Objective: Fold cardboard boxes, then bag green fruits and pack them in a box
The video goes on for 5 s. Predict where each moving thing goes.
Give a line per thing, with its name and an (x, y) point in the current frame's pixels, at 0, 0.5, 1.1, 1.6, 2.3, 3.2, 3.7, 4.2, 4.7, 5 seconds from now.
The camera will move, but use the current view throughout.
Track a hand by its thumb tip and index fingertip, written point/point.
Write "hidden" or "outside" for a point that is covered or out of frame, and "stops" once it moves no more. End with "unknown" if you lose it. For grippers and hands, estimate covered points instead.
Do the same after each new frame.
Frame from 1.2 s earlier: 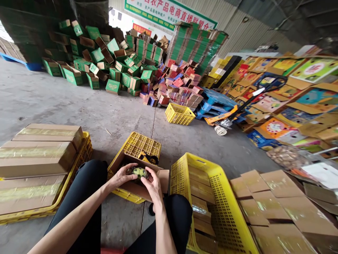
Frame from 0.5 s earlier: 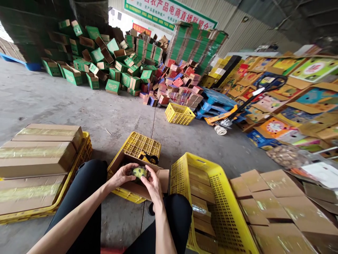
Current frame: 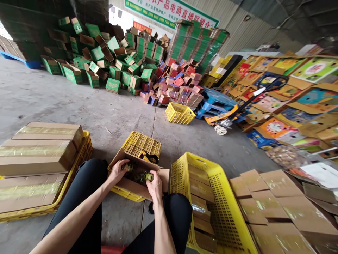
bagged green fruit: (149, 177) (145, 178) (141, 178) (138, 176) (141, 173) (141, 172) (143, 173) (149, 171) stops
bagged green fruit: (127, 167) (130, 169) (130, 173) hidden hidden hidden hidden hidden hidden hidden
left hand: (126, 168)/(129, 161) (124, 172)/(130, 166) (126, 175)/(130, 173) (134, 171)/(133, 169) (136, 171)/(138, 169) (138, 174)/(138, 167) (136, 170)/(136, 166) (134, 179)/(139, 177) unknown
right hand: (150, 180)/(149, 172) (149, 180)/(146, 177) (147, 178)/(144, 173) (146, 177)/(142, 175) (151, 171)/(149, 169) (147, 171)/(147, 167) (150, 170)/(149, 169) (153, 174)/(154, 168) stops

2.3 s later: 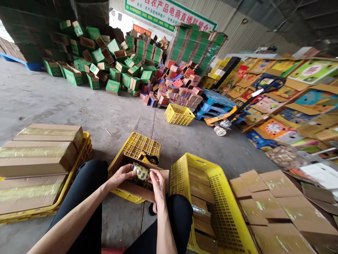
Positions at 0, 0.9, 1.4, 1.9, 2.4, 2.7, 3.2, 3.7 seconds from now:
bagged green fruit: (142, 174) (141, 172) (143, 173) (149, 171) (149, 171) stops
left hand: (137, 172)/(139, 169) (138, 174)/(138, 168) (136, 171)/(136, 167) (134, 180)/(139, 178) unknown
right hand: (151, 171)/(149, 170) (147, 172)/(147, 168) (150, 171)/(149, 170) (153, 175)/(154, 169) (155, 174)/(154, 168) (154, 175)/(152, 168) (148, 178)/(144, 173) (148, 178)/(145, 174)

